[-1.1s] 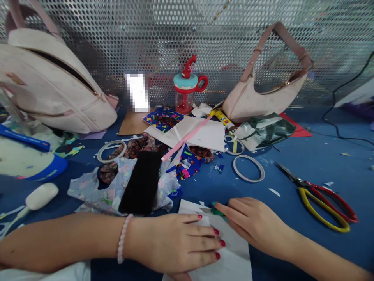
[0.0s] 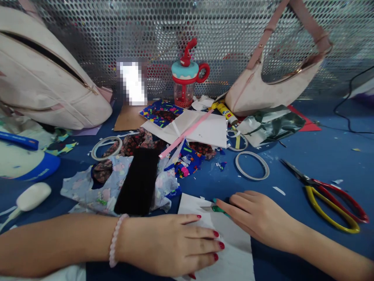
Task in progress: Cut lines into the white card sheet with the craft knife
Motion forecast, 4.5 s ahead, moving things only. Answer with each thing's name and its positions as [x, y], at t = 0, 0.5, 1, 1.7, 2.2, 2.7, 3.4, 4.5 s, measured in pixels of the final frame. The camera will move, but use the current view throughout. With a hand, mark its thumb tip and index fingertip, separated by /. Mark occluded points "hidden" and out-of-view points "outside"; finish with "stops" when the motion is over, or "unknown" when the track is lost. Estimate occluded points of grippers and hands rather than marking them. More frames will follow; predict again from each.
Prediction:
white card sheet: [210, 242] [211, 243] [212, 243] [214, 227] [217, 228] [226, 239] stops
green craft knife: [220, 208] [221, 209] [223, 211] [228, 199] [229, 196] [230, 196] [242, 193] [243, 193]
left hand: [202, 277]/[213, 258] [202, 276]/[213, 260] [200, 268]/[212, 262] [198, 236]/[208, 233] [198, 239]/[208, 232] [196, 248]/[209, 246] stops
right hand: [231, 211]/[215, 204] [231, 212]/[216, 205] [234, 214]/[217, 205] [242, 204]/[219, 197] [240, 202]/[220, 195] [243, 201]/[222, 194] [242, 190]/[242, 194] [243, 191]/[244, 197]

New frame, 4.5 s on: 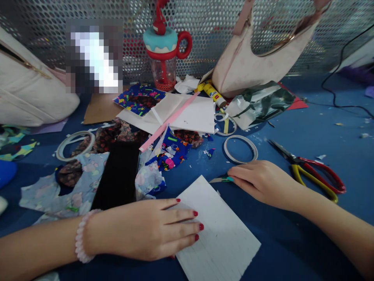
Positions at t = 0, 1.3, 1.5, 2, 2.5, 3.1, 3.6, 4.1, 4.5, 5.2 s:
green craft knife: [231, 180] [232, 192] [230, 191] [230, 195] [230, 195] [230, 195] [229, 195] [227, 194] [226, 194] [224, 193]
left hand: [182, 246]/[195, 240] [178, 263]/[192, 243] [181, 260]/[199, 240] [176, 259]/[197, 229] [176, 260]/[198, 229] [174, 258]/[198, 228] [176, 258]/[198, 228] stops
right hand: [231, 177]/[233, 183] [234, 191]/[227, 189] [239, 192]/[218, 194] [237, 198]/[217, 197] [237, 197]/[217, 196] [237, 197]/[217, 195] [236, 198]/[216, 195] [234, 198]/[214, 194] [232, 197]/[213, 193] [229, 194]/[210, 190]

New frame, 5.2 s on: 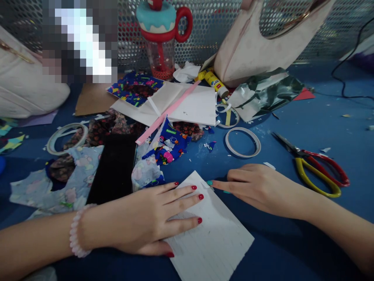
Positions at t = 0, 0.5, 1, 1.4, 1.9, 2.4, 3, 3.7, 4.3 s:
green craft knife: [224, 187] [223, 185] [226, 187] [227, 189] [224, 187] [222, 186] [220, 184] [217, 186] [215, 188]
right hand: [230, 188]/[210, 184] [229, 185]/[209, 181] [234, 190]/[214, 186] [236, 192]/[215, 190] [232, 190]/[211, 185] [230, 188]/[210, 183] [223, 184]/[205, 172] [215, 183]/[207, 180] [212, 185]/[204, 181]

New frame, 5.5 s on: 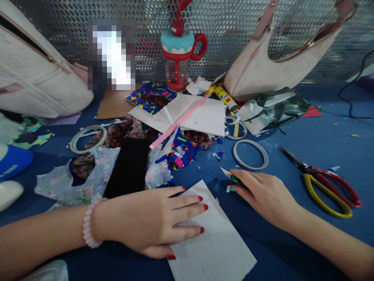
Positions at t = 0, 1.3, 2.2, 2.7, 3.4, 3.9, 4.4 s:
green craft knife: [237, 180] [229, 199] stops
left hand: [177, 257]/[199, 231] [178, 251]/[198, 231] [178, 250]/[197, 231] [178, 249]/[197, 230] stops
right hand: [233, 182]/[227, 177] [234, 198]/[222, 191] stops

